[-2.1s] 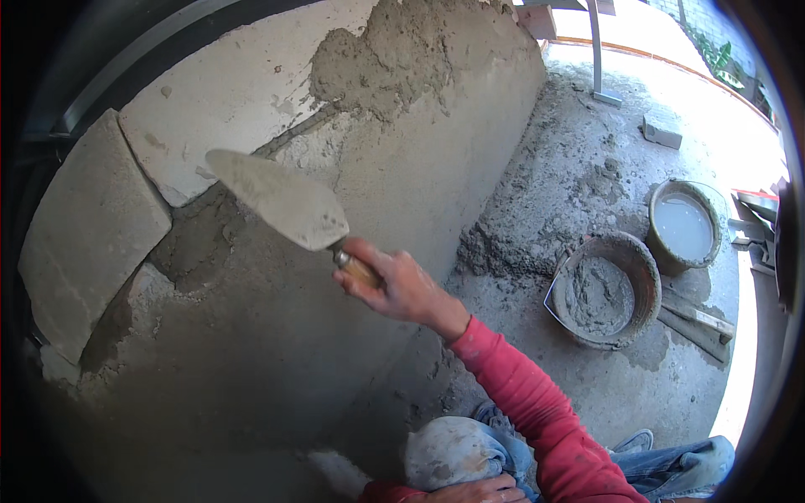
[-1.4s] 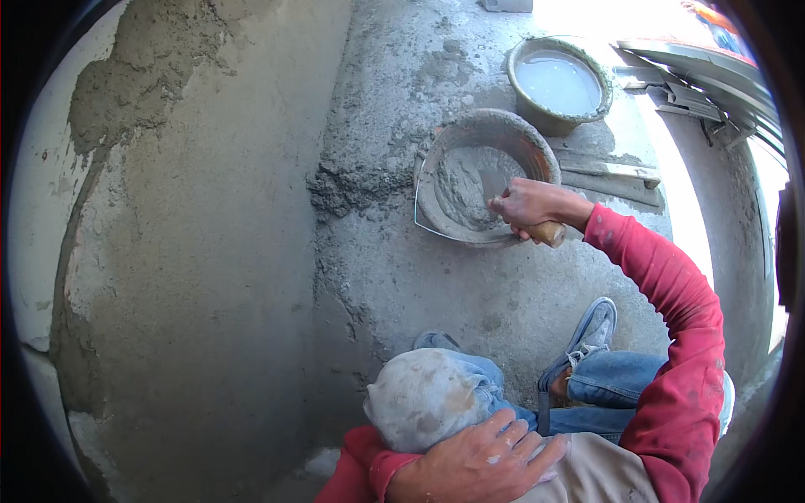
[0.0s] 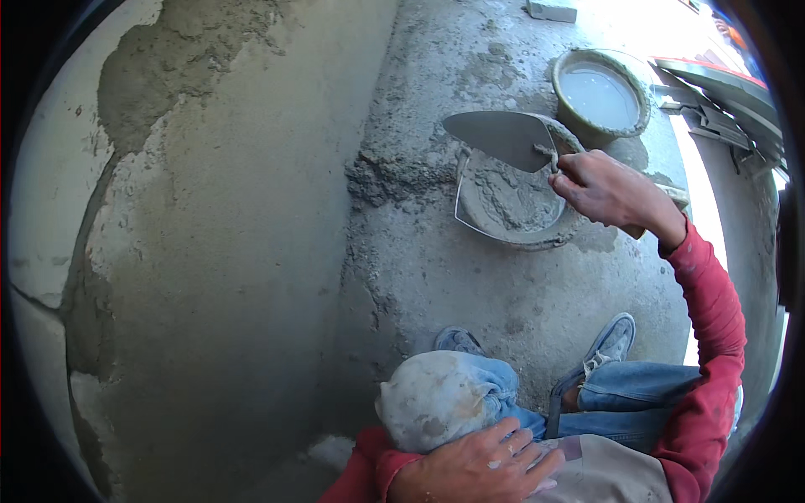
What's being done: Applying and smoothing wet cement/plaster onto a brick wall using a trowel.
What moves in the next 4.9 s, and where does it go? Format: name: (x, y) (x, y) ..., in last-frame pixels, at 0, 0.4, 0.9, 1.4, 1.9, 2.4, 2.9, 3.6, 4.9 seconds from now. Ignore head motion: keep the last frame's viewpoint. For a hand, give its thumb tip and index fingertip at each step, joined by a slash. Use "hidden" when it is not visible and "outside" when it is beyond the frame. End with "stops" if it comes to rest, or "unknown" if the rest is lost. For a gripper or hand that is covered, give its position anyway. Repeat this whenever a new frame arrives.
steel trowel with wooden handle: (535, 151) (542, 212) (532, 175) (187, 5) (521, 80) (535, 170) (552, 197) (290, 14) (535, 190)
left hand: (545, 486)/(537, 464) (557, 475)/(548, 455) (559, 472)/(552, 444) (526, 497)/(518, 471) (581, 465)/(576, 437) (637, 416)/(630, 373) (488, 449)/(462, 408) (446, 436)/(427, 413) (485, 434)/(473, 404)
right hand: (562, 184)/(580, 194) (542, 214)/(557, 232) (554, 190)/(538, 213) (168, 72)/(193, 50) (562, 110)/(580, 109) (546, 190)/(555, 185) (574, 208)/(580, 228) (286, 47)/(301, 34) (554, 196)/(547, 221)

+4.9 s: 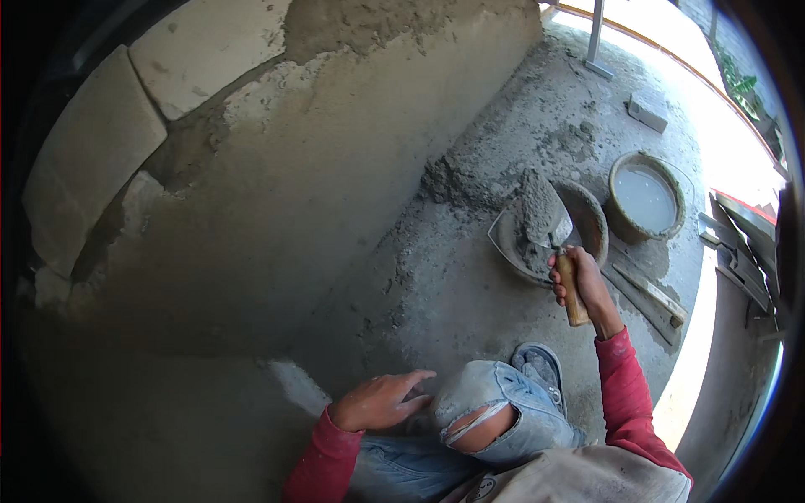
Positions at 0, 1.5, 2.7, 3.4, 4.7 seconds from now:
steel trowel with wooden handle: (555, 236) (560, 256) (488, 242) (557, 265) (585, 245)
left hand: (427, 400)/(431, 373) (420, 399)/(420, 370) (412, 423)/(414, 398) (415, 386)/(414, 360) (423, 410)/(431, 378)
right hand: (566, 247)/(553, 263) (571, 262)/(574, 280) (501, 289)/(503, 291) (569, 273)/(569, 296) (580, 249)/(592, 261)

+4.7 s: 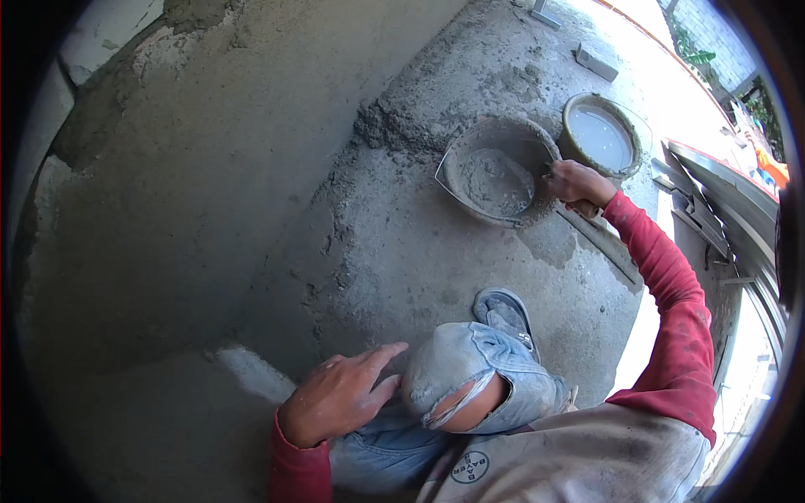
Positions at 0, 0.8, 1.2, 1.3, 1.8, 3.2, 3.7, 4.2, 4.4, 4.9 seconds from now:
steel trowel with wooden handle: (543, 182) (512, 87) (188, 59) (206, 224) (515, 176) (425, 199) (506, 180) (455, 145) outside (383, 162)
left hand: (397, 382)/(397, 343) (398, 378)/(391, 342) (392, 404)/(380, 363) (388, 402)/(376, 361) (393, 382)/(383, 340) (398, 394)/(399, 364) (398, 376)/(392, 337) (400, 363)/(392, 328) (403, 369)/(391, 335) (396, 382)/(397, 351)
right hand: (538, 186)/(552, 198) (512, 125)/(478, 119) (200, 128)/(211, 98) (240, 252)/(233, 220) (511, 181)/(534, 195) (454, 240)/(448, 233) (503, 189)/(518, 203) (489, 165)/(469, 181) (349, 30)/(341, 20) (420, 225)/(411, 203)

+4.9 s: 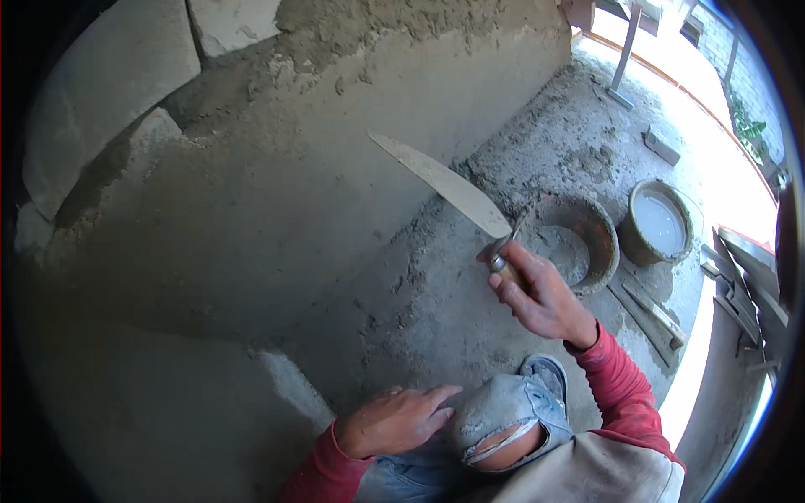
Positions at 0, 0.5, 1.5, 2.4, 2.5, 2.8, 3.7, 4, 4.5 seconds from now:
steel trowel with wooden handle: (484, 220) (570, 252) (435, 42) (564, 257) (563, 261) (561, 276) (307, 257) (564, 240) (560, 272)
left hand: (444, 416)/(451, 389) (449, 414)/(456, 381) (434, 429)/(448, 399) (454, 401)/(447, 371) (457, 404)/(451, 374) (447, 400)/(445, 370) (443, 431)/(451, 399) (459, 430)/(461, 395) (457, 409)/(458, 374)
right hand: (505, 279)/(500, 259) (570, 264)/(578, 276) (358, 64)/(409, 37) (563, 267)/(575, 272) (567, 270)/(577, 281) (576, 288)/(572, 304) (335, 294)/(331, 256) (574, 277)/(577, 284) (569, 275)/(577, 295)

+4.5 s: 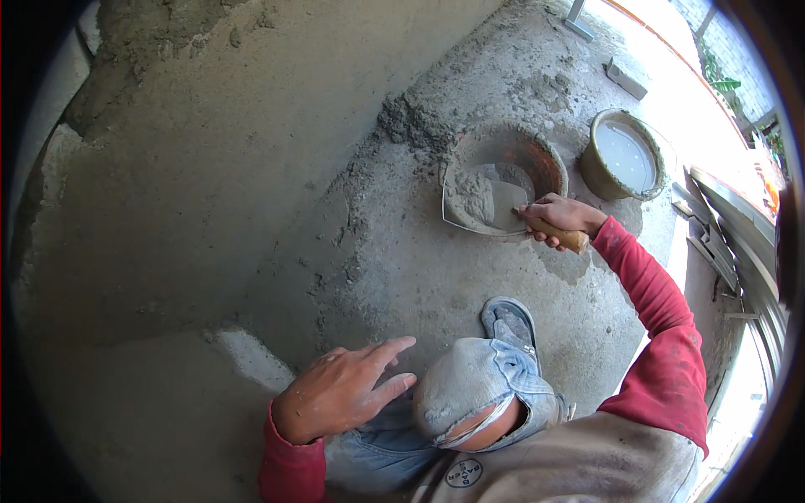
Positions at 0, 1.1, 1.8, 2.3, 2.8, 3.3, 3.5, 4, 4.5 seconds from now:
steel trowel with wooden handle: (516, 209) (275, 193) (516, 202) (524, 176) (520, 203) (525, 207) stops
small mortar-coated piece of debris: hidden hidden hidden hidden hidden hidden hidden (507, 180) (530, 125)
left hand: (406, 380)/(404, 338) (394, 392)/(399, 358) (408, 392)/(408, 348) (401, 391)/(399, 349) (406, 385)/(407, 343) (462, 220)/(464, 202) (469, 217)/(474, 203) (463, 220)/(468, 205) (480, 171)/(471, 161)
right hand: (526, 212)/(537, 234) (308, 248)/(293, 214) (523, 209)/(542, 228) (539, 196)/(551, 194) (538, 206)/(555, 215) (543, 206)/(556, 217) (546, 210)/(552, 218) (546, 207)/(551, 219) (515, 180)/(516, 159)

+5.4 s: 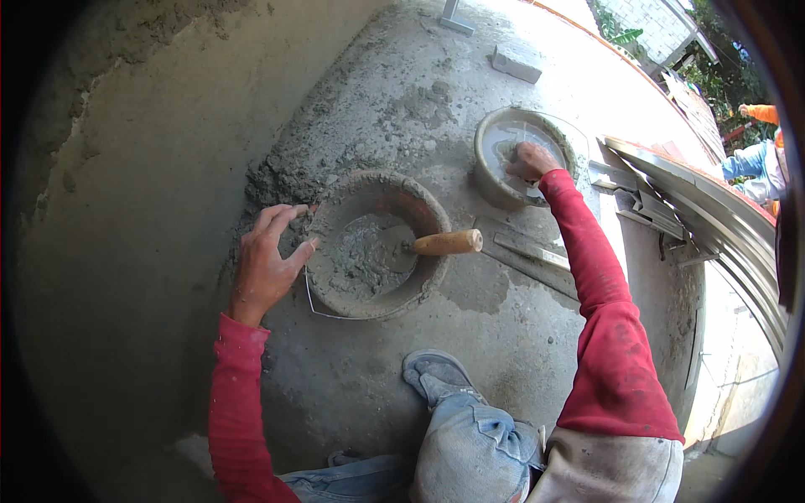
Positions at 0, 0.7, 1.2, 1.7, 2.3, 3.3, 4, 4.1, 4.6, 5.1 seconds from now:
steel trowel with wooden handle: (413, 246) (413, 246) (413, 246) (413, 246) hidden (365, 234) (391, 231) (404, 235) (387, 271) (381, 293)
mortar bucket with wire handle: (375, 244) (375, 244) (375, 244) (375, 244) (375, 244) (375, 244) (375, 244) (372, 258) (374, 268) (372, 279)
small mortar-coated piece of debris: (508, 155) (531, 137) (594, 56) (610, 72) (610, 72) hidden hidden hidden hidden hidden
left hand: (311, 242)/(302, 206) (310, 249)/(307, 213) (314, 251)/(311, 216) (366, 237)/(355, 231) (375, 204)/(381, 200) (280, 258)/(276, 257) (297, 285)/(289, 280) (292, 288)/(285, 284) (295, 252)/(305, 253) (287, 261)/(308, 251)
right hand: (509, 165)/(513, 156) (543, 145)/(538, 140) (538, 134)/(536, 142) (526, 167)/(533, 164) (399, 231)/(392, 213) (373, 218)/(373, 209) (410, 224)/(408, 211) (431, 232)/(438, 217) (427, 277)/(432, 268) (430, 286)/(422, 274)

